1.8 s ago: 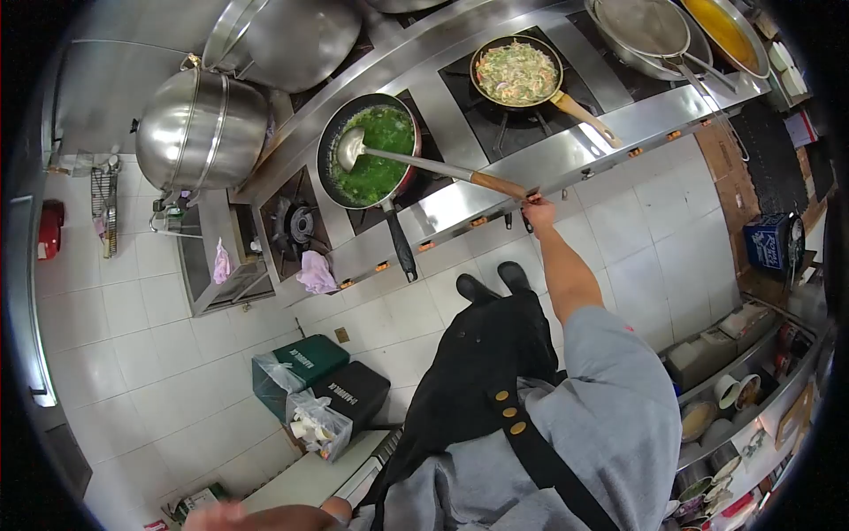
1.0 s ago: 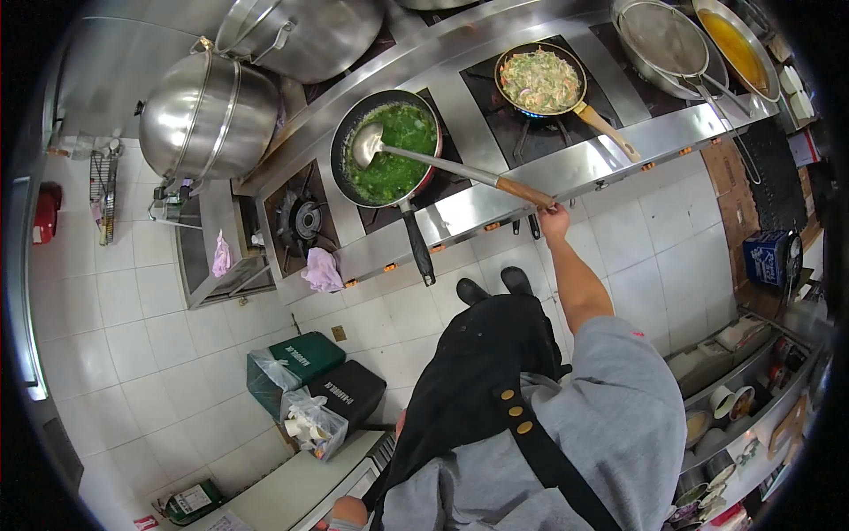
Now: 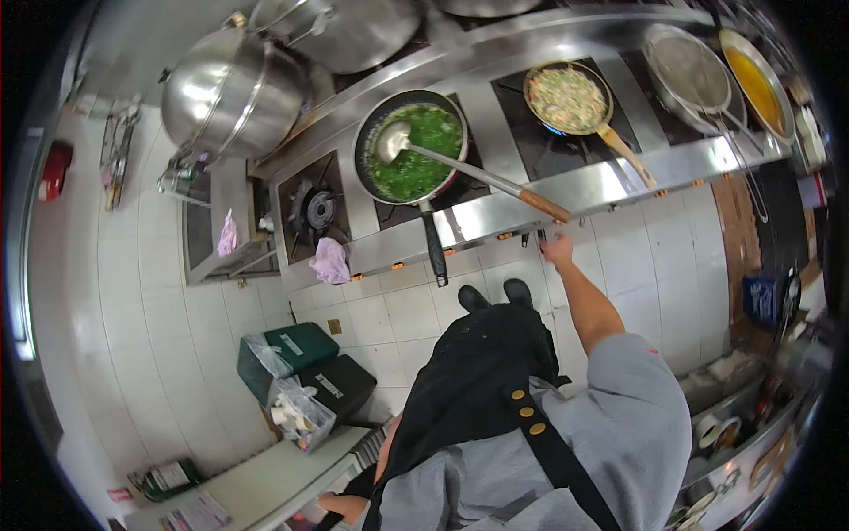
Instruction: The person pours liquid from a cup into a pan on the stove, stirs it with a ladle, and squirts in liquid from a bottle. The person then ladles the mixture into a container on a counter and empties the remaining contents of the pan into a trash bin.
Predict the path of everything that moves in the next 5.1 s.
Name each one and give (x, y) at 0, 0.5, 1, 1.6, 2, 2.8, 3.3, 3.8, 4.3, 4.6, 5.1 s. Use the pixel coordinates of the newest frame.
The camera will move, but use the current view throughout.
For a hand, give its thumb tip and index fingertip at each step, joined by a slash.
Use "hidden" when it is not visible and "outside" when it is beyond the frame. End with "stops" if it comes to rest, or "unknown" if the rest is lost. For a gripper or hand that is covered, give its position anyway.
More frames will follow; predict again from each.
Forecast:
long steel ladle with wooden grip: (468, 170) (468, 170) (468, 170) (468, 170) (468, 170) (468, 170) (468, 170) (468, 170) (468, 170) (458, 164) (445, 125)
purple cleaning cloth: (227, 235) (227, 235) (227, 235) (227, 235) (222, 230) (241, 140) (229, 224) stops
left hand: (406, 408)/(411, 406) (441, 352)/(446, 329) (466, 322)/(467, 315) (161, 375)/(170, 374) (221, 232)/(217, 228) (239, 153)/(244, 142) (230, 237)/(225, 221) (362, 322)/(368, 307) (451, 261)/(456, 265) (438, 250)/(443, 248) (449, 250)/(451, 247)
right hand: (539, 239)/(550, 234) (499, 328)/(500, 319) (514, 325)/(508, 319) (484, 308)/(482, 318) (357, 270)/(364, 273) (322, 332)/(330, 327) (315, 327)/(322, 317) (352, 351)/(355, 337) (488, 236)/(487, 203) (509, 211)/(507, 173) (491, 149)/(473, 124)

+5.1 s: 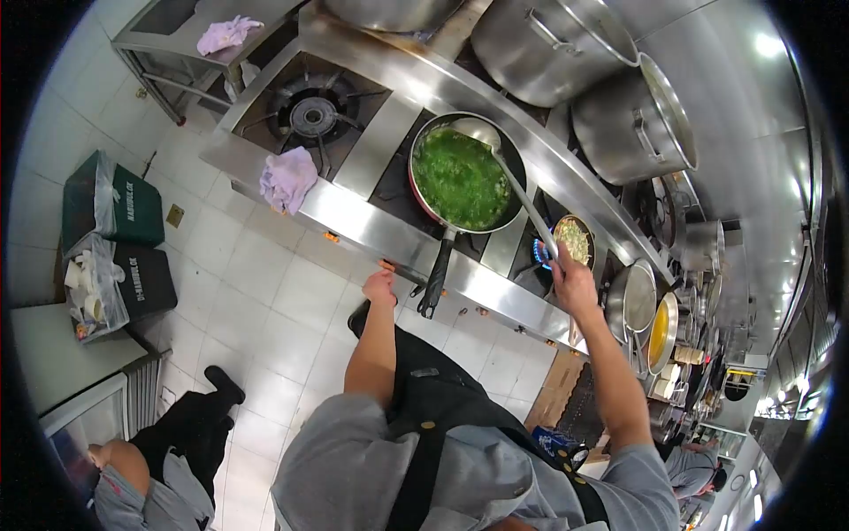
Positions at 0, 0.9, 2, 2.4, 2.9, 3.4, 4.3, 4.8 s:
black pan with black handle: (467, 173) (516, 202) (583, 525) outside outside outside outside outside
long steel ladle with wooden grip: (527, 203) (547, 295) outside outside outside outside stops
left hand: (389, 266)/(391, 264) (471, 300)/(462, 294) (566, 522)/(569, 516) outside outside stops
right hand: (553, 261)/(560, 236) (543, 380)/(554, 358) outside outside outside outside outside outside

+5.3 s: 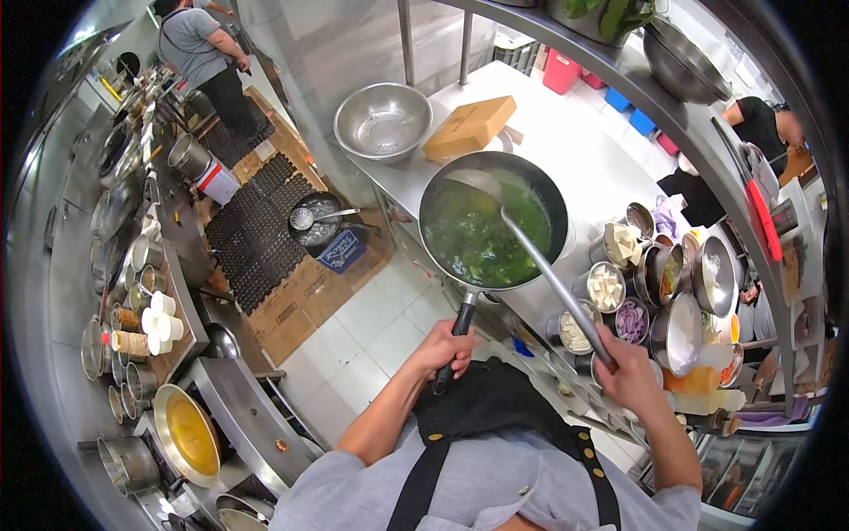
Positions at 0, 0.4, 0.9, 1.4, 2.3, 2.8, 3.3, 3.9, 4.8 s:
black pan with black handle: (494, 220) (499, 219) (498, 220) (490, 211) (455, 222) (462, 216) (485, 207) (469, 216) (478, 216)
long steel ladle with wooden grip: (544, 265) (529, 290) (545, 302) (593, 293) (601, 299) (575, 285) (530, 308) (585, 286) (592, 291)
left hand: (480, 337)/(468, 337) (485, 336)/(473, 337) (477, 335)/(464, 335) (472, 329)/(458, 329) (448, 336)/(436, 339) (452, 335)/(438, 335) (477, 329)/(464, 329) (462, 337)/(448, 338) (464, 332)/(450, 333)
right hand: (598, 360)/(598, 320) (574, 364)/(567, 339) (594, 381)/(578, 354) (636, 385)/(621, 357) (604, 373)/(614, 341) (595, 387)/(606, 352) (579, 387)/(569, 355) (625, 389)/(615, 355) (609, 387)/(614, 350)

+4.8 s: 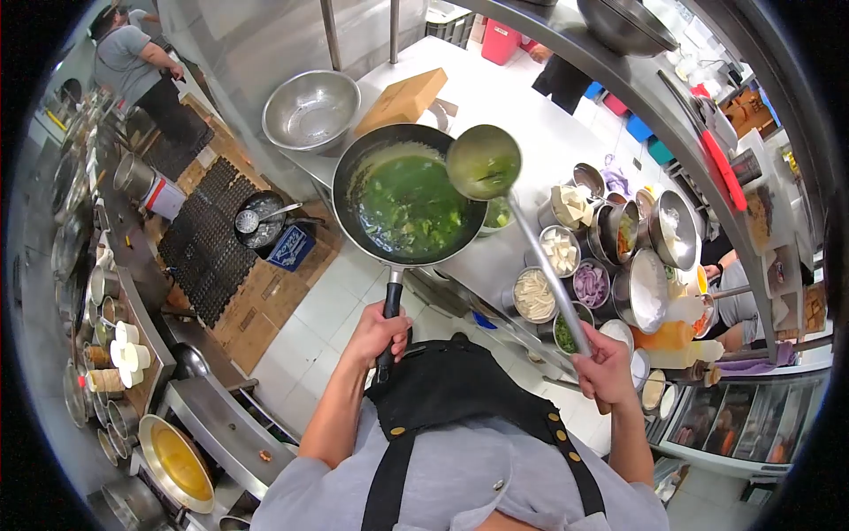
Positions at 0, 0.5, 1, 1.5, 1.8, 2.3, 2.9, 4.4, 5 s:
black pan with black handle: (410, 195) (446, 173) (410, 188) (378, 196) (398, 192) (445, 181) (404, 195) (412, 170) (419, 176)
long steel ladle with wooden grip: (541, 259) (509, 283) (543, 249) (553, 259) (555, 256) (521, 246) (546, 251) (519, 260) (495, 253)
left hand: (411, 317)/(397, 320) (449, 299)/(436, 302) (424, 313)/(411, 317) (398, 317)/(387, 321) (407, 315)/(393, 320) (433, 309)/(421, 306) (410, 324)/(395, 327) (428, 301)/(415, 303) (433, 308)/(419, 309)
right hand: (573, 357)/(573, 318) (568, 369)/(556, 334) (594, 350)/(582, 316) (567, 339)/(574, 303) (578, 355)/(579, 320) (583, 318)/(576, 282) (595, 355)/(585, 319) (580, 354)/(579, 315) (548, 343)/(550, 302)

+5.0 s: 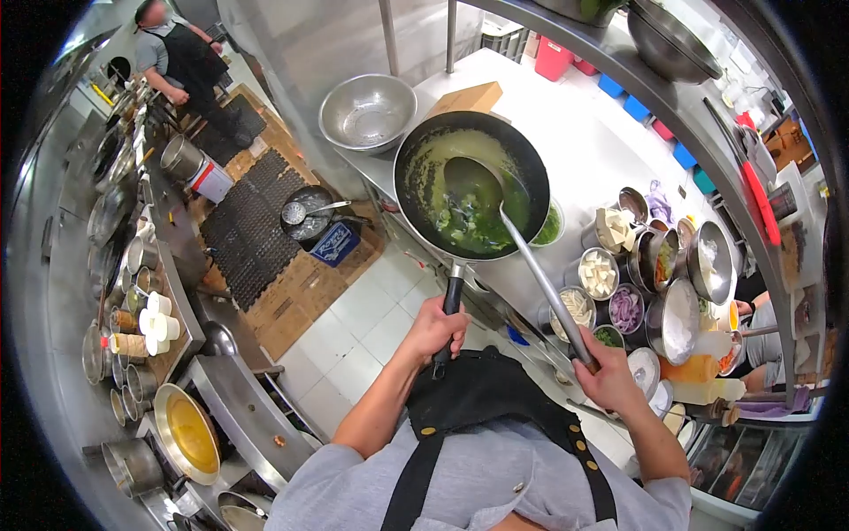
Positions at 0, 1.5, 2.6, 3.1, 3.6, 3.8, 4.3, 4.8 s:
black pan with black handle: (471, 186) (441, 209) (469, 201) (473, 199) (441, 204) (437, 205) (461, 195) (466, 193)
long steel ladle with wooden grip: (537, 268) (596, 291) (550, 284) (526, 303) (593, 276) (592, 280) (559, 288) (569, 260)
left hand: (471, 315)/(457, 315) (443, 330)/(433, 331) (454, 330)/(441, 330) (458, 327)/(445, 328) (437, 327)/(425, 329) (437, 328)/(425, 329) (443, 325)/(431, 325) (443, 324)/(431, 323)
right hand: (577, 362)/(584, 321) (599, 377)/(606, 344) (590, 381)/(592, 340) (582, 397)/(566, 368) (604, 367)/(612, 332) (598, 369)/(609, 335) (611, 386)/(617, 344) (625, 348)/(624, 311)

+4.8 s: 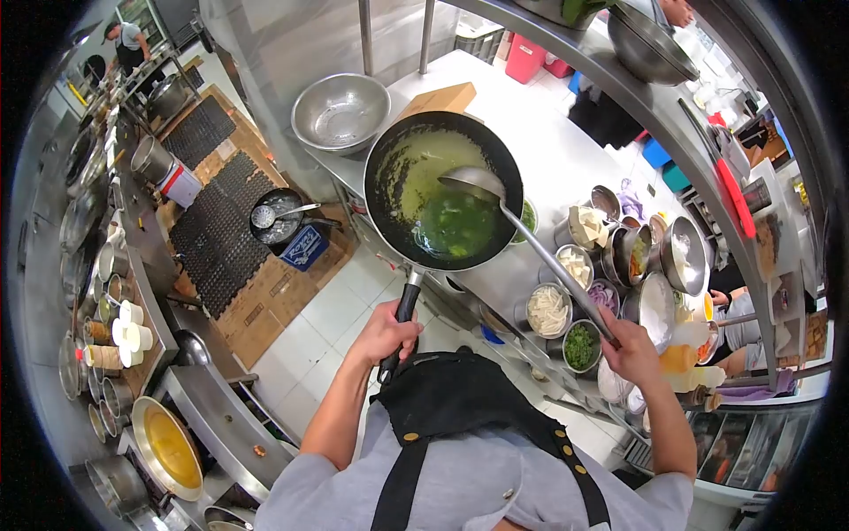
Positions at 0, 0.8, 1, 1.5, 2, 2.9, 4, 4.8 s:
black pan with black handle: (443, 191) (438, 201) (437, 199) (437, 194) (437, 198) (438, 197) (416, 203) (448, 199)
long steel ladle with wooden grip: (547, 256) (533, 257) (520, 267) (497, 287) (527, 285) (512, 303) (575, 265) (550, 266)
left hand: (423, 324)/(410, 324) (429, 330)/(415, 330) (425, 330)/(413, 327) (431, 323)/(420, 322) (428, 326)/(414, 327) (426, 327)/(414, 326) (409, 334)/(396, 335) (416, 331)/(405, 326)
right hand: (606, 341)/(604, 305) (583, 359)/(588, 319) (572, 359)/(575, 319) (552, 378)/(546, 337) (579, 381)/(572, 343) (570, 395)/(565, 355) (593, 360)/(598, 324) (582, 366)/(592, 329)

